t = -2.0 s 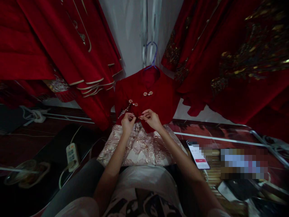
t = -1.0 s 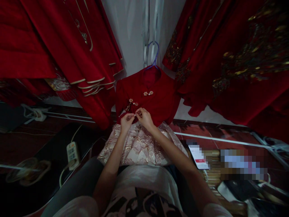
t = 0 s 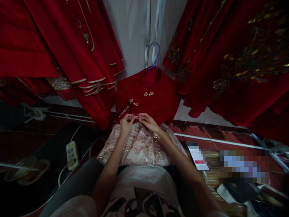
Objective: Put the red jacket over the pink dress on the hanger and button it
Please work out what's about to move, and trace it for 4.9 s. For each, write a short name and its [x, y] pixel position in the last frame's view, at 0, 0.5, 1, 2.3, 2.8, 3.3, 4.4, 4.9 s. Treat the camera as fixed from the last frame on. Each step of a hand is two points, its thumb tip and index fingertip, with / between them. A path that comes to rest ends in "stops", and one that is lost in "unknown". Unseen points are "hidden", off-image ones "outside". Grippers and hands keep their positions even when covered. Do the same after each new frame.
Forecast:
red jacket: [149, 99] [149, 100] [149, 99] [153, 97] [150, 86] [155, 102] stops
pink brocade dress: [142, 146] [142, 146] [142, 146] [142, 146] [142, 146] [148, 130] [147, 132] [146, 132]
left hand: [136, 117]/[134, 117] [136, 106]/[136, 106] [136, 103]/[137, 104] [134, 88]/[134, 76] [118, 81]/[120, 79] [124, 87]/[126, 81] [153, 100]/[151, 102] [153, 101]/[151, 104]
right hand: [139, 120]/[139, 116] [145, 121]/[146, 115] [145, 122]/[147, 117] [145, 88]/[158, 87] [174, 79]/[175, 85] [182, 87]/[180, 88] [184, 85]/[182, 86] [195, 92]/[194, 93]

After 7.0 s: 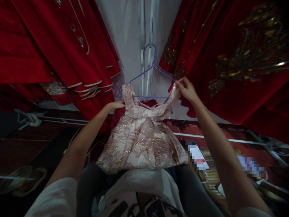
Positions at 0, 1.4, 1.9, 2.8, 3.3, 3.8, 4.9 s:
red jacket: [117, 116] [124, 99] [123, 102] [145, 90] [149, 90] [148, 91] [147, 100]
left hand: [129, 108]/[130, 105] [136, 73]/[134, 75] [135, 79]/[132, 84] [132, 84]/[131, 86] [133, 86]/[132, 88] [135, 94]/[135, 89] [143, 102]/[143, 101]
right hand: [176, 82]/[177, 84] [176, 83]/[177, 84] [160, 82]/[164, 84] [169, 81]/[171, 78] [188, 87]/[185, 86] [165, 90]/[169, 92] [144, 99]/[144, 97]

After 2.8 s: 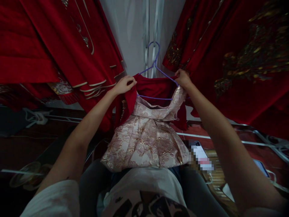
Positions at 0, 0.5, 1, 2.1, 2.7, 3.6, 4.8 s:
red jacket: [149, 89] [153, 90] [153, 90] [152, 99] stops
left hand: [136, 83]/[134, 86] [137, 86]/[135, 87] [139, 94]/[139, 88] [147, 102]/[147, 101] [149, 101]/[149, 101] [142, 114]/[141, 114] [135, 109]/[133, 104]
right hand: [173, 80]/[175, 77] [193, 86]/[190, 85] [170, 89]/[173, 91] [148, 98]/[148, 97] [148, 99]/[149, 95] [147, 114]/[146, 108] [139, 107]/[139, 105]

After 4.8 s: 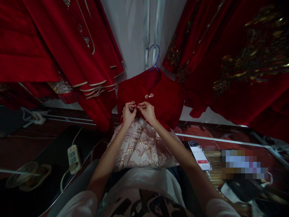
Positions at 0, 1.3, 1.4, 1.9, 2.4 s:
left hand: [135, 109]/[133, 104] [129, 116]/[127, 113] [131, 117]/[127, 114] [133, 117]/[132, 116] [133, 117]/[132, 115]
right hand: [139, 107]/[139, 105] [146, 117]/[144, 116] [148, 120]/[147, 117] [142, 119]/[144, 118] [134, 115]/[135, 115]

